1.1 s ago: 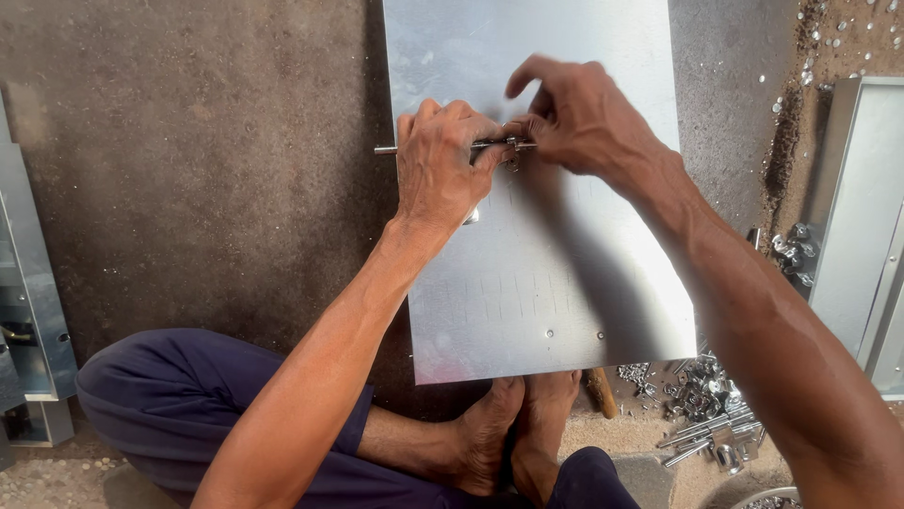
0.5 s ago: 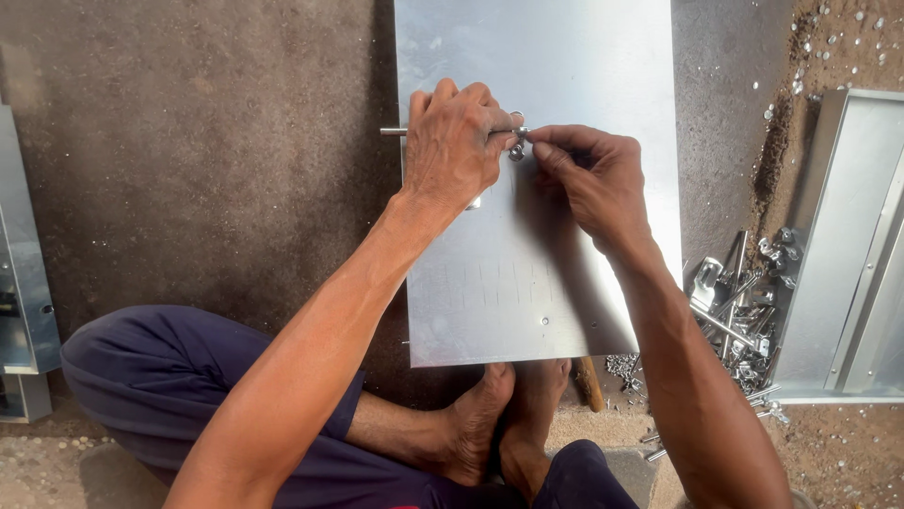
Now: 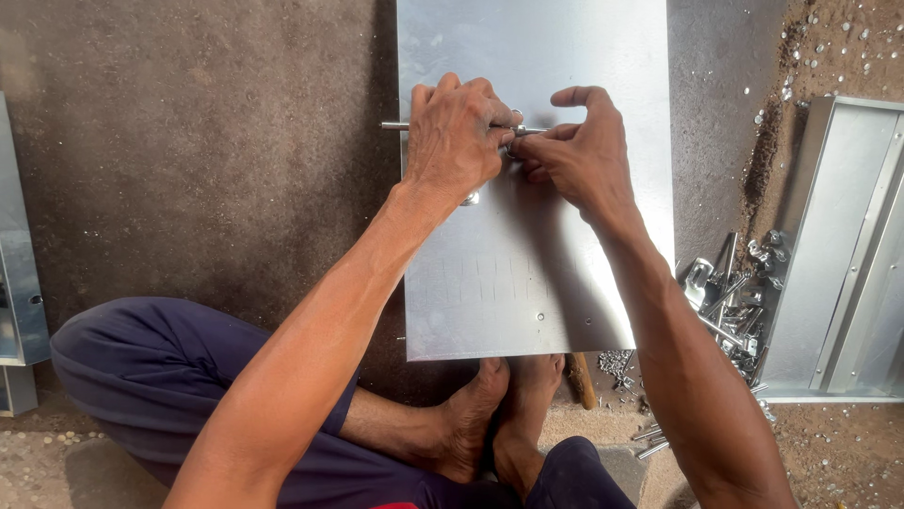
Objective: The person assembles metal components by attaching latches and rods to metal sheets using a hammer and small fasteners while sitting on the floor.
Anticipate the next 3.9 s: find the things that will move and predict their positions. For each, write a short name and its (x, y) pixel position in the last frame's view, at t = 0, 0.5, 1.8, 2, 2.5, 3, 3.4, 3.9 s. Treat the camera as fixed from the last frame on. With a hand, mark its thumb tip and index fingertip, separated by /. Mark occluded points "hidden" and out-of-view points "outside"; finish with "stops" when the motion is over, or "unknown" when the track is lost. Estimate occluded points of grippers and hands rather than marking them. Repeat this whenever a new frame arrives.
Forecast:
galvanized sheet metal door panel: (537, 170) (537, 170) (538, 157) (517, 177) (483, 146) (457, 82) (457, 96) (471, 113)
steel latch with sliding rod: (477, 131) (483, 127) (560, 295) (552, 314) (524, 273) (490, 201) (497, 235) (509, 270)
wooden-handled hammer: (581, 376) (581, 376) (581, 376) (581, 376) (581, 376) (581, 376) (581, 376) (617, 368)
left hand: (509, 134)/(515, 124) (505, 129)/(513, 114) (489, 291)/(540, 270) (462, 315)/(468, 279) (433, 197)/(470, 187) (419, 122)/(445, 107) (418, 143)/(444, 136) (456, 186)/(478, 187)
right hand: (522, 140)/(559, 100) (521, 138)/(528, 115) (598, 227)/(552, 208) (595, 238)/(558, 227) (575, 248)/(550, 235) (500, 203)/(561, 169) (560, 233)/(582, 220) (636, 424)/(628, 412)

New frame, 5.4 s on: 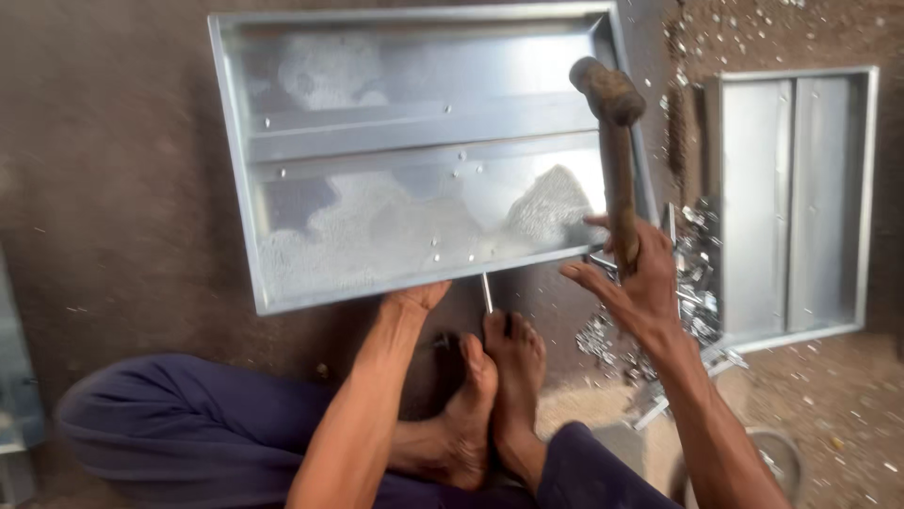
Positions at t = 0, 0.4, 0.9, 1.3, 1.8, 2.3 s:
galvanized sheet metal door panel: (431, 153) (466, 139) (466, 132) (489, 129) (487, 130) (491, 118)
steel latch with sliding rod: (486, 288) (501, 282) (497, 278) (514, 273) stops
wooden-handled hammer: (617, 170) (630, 158) (630, 154) (613, 157) (529, 201) (792, 295)
left hand: (424, 225)/(441, 217) (449, 234)/(458, 223) (432, 216)/(467, 210) (459, 261)/(518, 205) (457, 246)/(514, 200) (455, 256)/(515, 202)
right hand: (575, 283)/(602, 249) (580, 248)/(604, 239) (580, 242)/(604, 237) (590, 246)/(619, 241) (566, 267)/(566, 303) (602, 286)/(599, 294)

